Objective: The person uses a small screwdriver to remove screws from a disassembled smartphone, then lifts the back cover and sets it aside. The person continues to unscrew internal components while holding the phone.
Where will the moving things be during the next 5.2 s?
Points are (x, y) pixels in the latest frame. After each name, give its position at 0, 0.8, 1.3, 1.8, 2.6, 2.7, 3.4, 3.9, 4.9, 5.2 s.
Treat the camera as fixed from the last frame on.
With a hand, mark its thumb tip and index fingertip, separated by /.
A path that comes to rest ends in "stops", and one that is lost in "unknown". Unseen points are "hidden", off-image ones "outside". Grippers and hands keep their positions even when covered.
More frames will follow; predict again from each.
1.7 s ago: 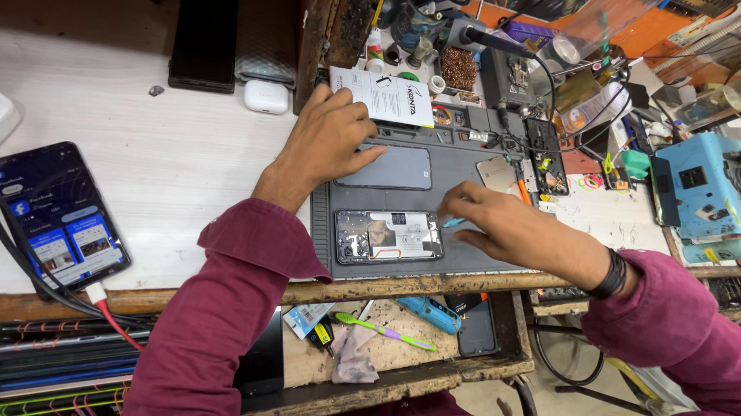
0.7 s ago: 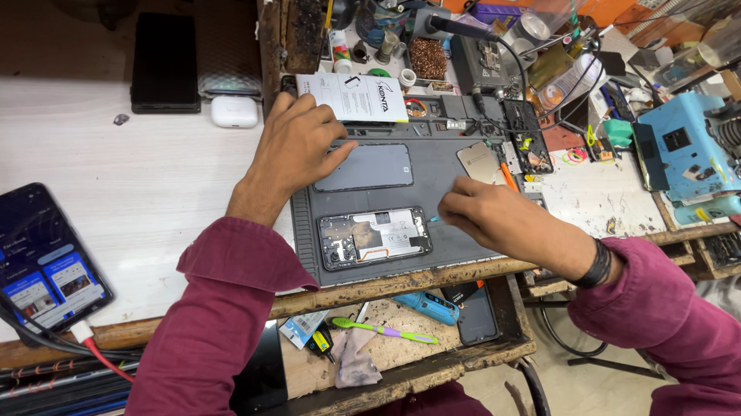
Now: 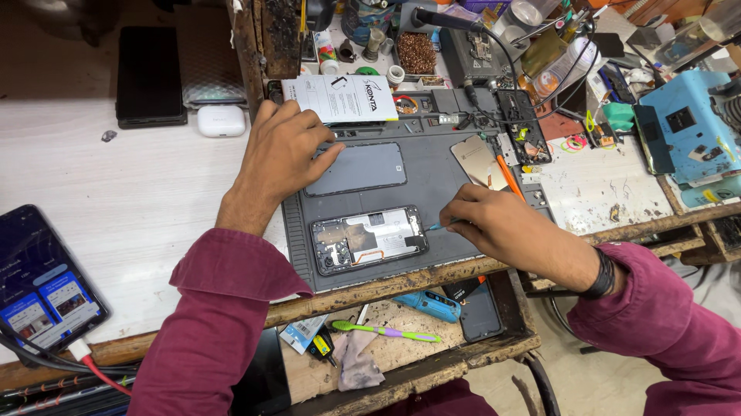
left hand: (339, 151)/(326, 142) (339, 151)/(326, 144) (339, 151)/(327, 141) (339, 152)/(326, 144) (340, 151)/(328, 144) (340, 151)/(329, 142) (391, 189)/(392, 169) (384, 165)/(396, 118) (339, 141)/(341, 118) (338, 141)/(341, 119)
right hand: (452, 230)/(446, 222) (438, 227)/(447, 218) (434, 228)/(441, 215) (437, 234)/(441, 222) (436, 231)/(450, 225) (436, 233)/(442, 227) (431, 232)/(455, 225) (435, 228)/(464, 228) (435, 234)/(442, 229) (440, 240)/(434, 224)

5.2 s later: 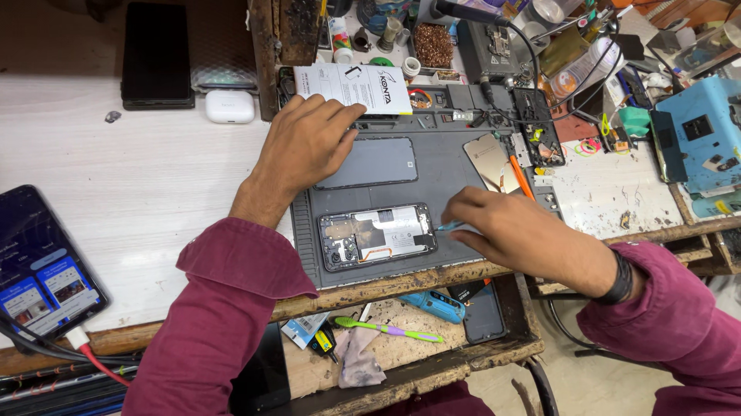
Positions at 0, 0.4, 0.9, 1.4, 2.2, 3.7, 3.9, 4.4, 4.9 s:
small blue screwdriver: (454, 225) (447, 229) (458, 227) (462, 226) (466, 241) hidden hidden hidden (470, 226)
right hand: (455, 241)/(449, 224) (456, 231)/(470, 223) (459, 237)/(464, 219) (464, 235)/(466, 218) (465, 252)/(462, 237) (471, 256)/(463, 243) (451, 248)/(473, 240) (458, 255)/(479, 240) (485, 261)/(465, 244)

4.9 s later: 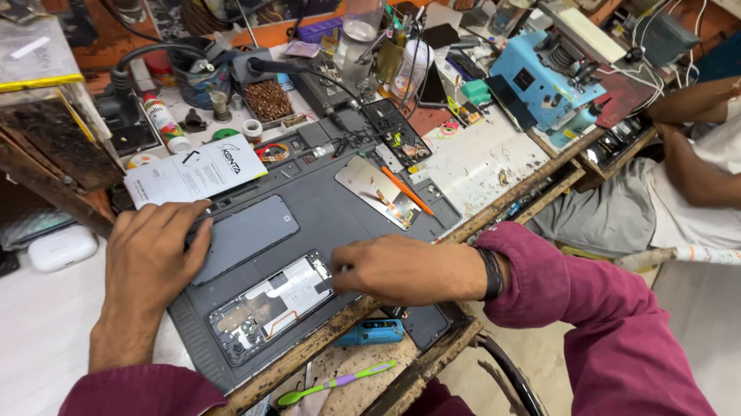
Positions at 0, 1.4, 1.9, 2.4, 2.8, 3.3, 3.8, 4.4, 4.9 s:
small blue screwdriver: (339, 270) hidden hidden hidden (337, 292) (334, 293) (348, 287) (332, 290) hidden
left hand: (207, 224)/(203, 206) (197, 229)/(195, 214) (194, 231)/(192, 217) (208, 226)/(203, 212) (201, 226)/(198, 210) (205, 228)/(201, 215) (206, 226)/(202, 213) (200, 229)/(194, 216) (200, 224)/(194, 214)
right hand: (366, 297)/(341, 290) (357, 293)/(355, 273) (359, 297)/(347, 272) (364, 298)/(348, 273) (363, 297)/(347, 295) (349, 300)/(339, 288) (342, 303)/(368, 282) (331, 308)/(324, 280) (340, 298)/(364, 281)

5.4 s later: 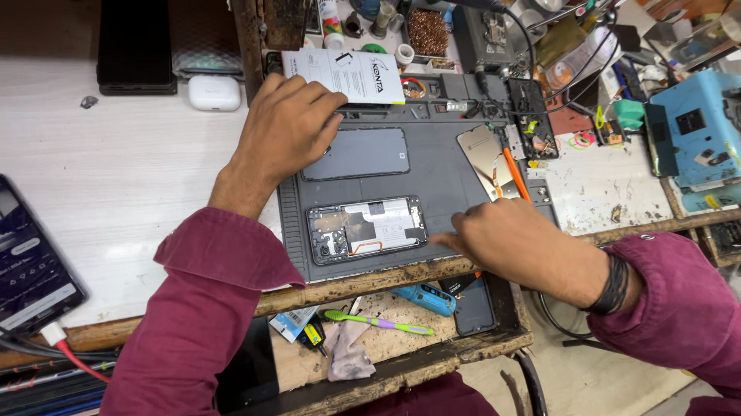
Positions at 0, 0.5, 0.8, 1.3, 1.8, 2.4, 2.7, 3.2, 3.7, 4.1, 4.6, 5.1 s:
small blue screwdriver: hidden hidden (431, 237) (436, 238) (442, 246) (443, 240) (457, 245) (491, 187) (427, 118) (418, 121) (409, 128) (433, 125)
opened smartphone with exposed internals: (366, 229) (366, 229) (366, 229) (366, 229) (366, 229) (368, 231) (378, 230) (381, 219) (349, 131) (355, 140) stops
left hand: (338, 116)/(341, 101) (339, 119)/(340, 104) (340, 121)/(341, 104) (339, 122)/(342, 106) (396, 218)/(393, 182) (392, 268)/(388, 205) (382, 266)/(378, 206) (381, 251)/(378, 193) (363, 148)/(371, 96) (349, 135)/(358, 124) (347, 139)/(357, 125) (350, 141)/(367, 123)
right hand: (449, 243)/(479, 234) (455, 254)/(440, 242) (442, 255)/(435, 244) (462, 265)/(434, 254) (446, 253)/(460, 242) (458, 264)/(438, 247) (455, 262)/(453, 233) (488, 190)/(496, 175) (428, 119)/(425, 108) (424, 128)/(416, 109) (414, 138)/(408, 116) (428, 143)/(427, 109)

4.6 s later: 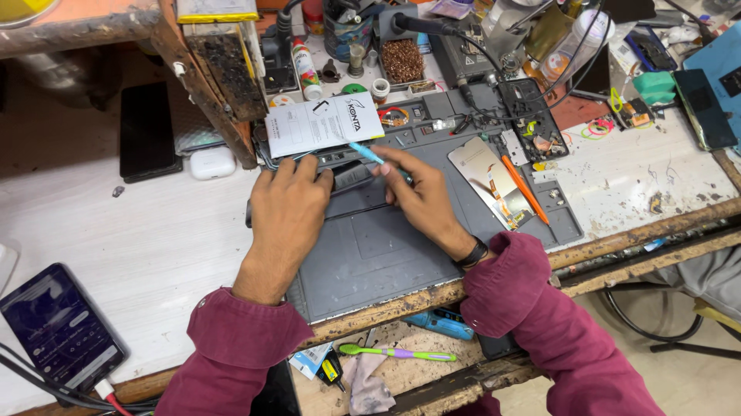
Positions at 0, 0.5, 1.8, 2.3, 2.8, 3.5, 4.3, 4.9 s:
small blue screwdriver: (379, 161) (400, 153) (413, 143) (403, 141) (359, 161) (337, 211) (329, 226) (338, 227)
opened smartphone with exposed internals: (326, 185) (331, 181) (283, 175) (307, 191) (268, 168) (239, 180) (236, 182) (255, 188)
left hand: (315, 187)/(323, 171) (319, 187)/(333, 167) (303, 169)/(299, 156) (320, 179)/(329, 162) (193, 151)/(265, 112) (149, 202)/(223, 118) (164, 216)/(220, 129) (214, 232)/(237, 141)
right hand: (385, 170)/(376, 148) (397, 172)/(391, 139) (408, 145)/(394, 141) (396, 149)/(388, 120) (369, 176)/(355, 144) (351, 213)/(346, 200) (341, 227)/(335, 215) (338, 225)/(350, 226)

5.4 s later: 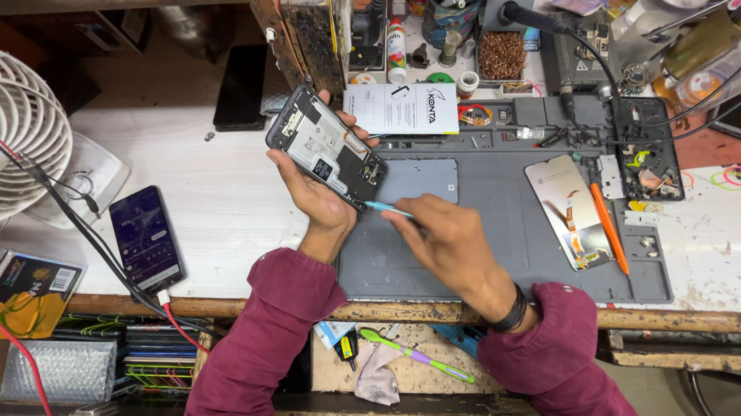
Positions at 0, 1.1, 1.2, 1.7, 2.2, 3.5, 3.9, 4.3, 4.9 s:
small blue screwdriver: (390, 209) (377, 198) (380, 199) (387, 185) (391, 190) (394, 182) (396, 186) (394, 184) (410, 171)
opened smartphone with exposed internals: (326, 147) (311, 143) (310, 142) (314, 141) (322, 148) stops
left hand: (264, 153)/(321, 93) (245, 140)/(310, 85) (245, 140)/(311, 85) (244, 138)/(317, 82) (266, 165)/(331, 93) (263, 153)/(325, 86) (261, 154)/(323, 87) (256, 150)/(320, 84) (254, 147)/(326, 85)
right hand: (391, 213)/(395, 210) (377, 203)/(378, 187) (380, 205)/(380, 189) (389, 192)/(388, 176) (390, 189)/(399, 191) (390, 193)/(396, 171) (396, 188)/(398, 180) (393, 192)/(395, 178) (411, 178)/(410, 165)

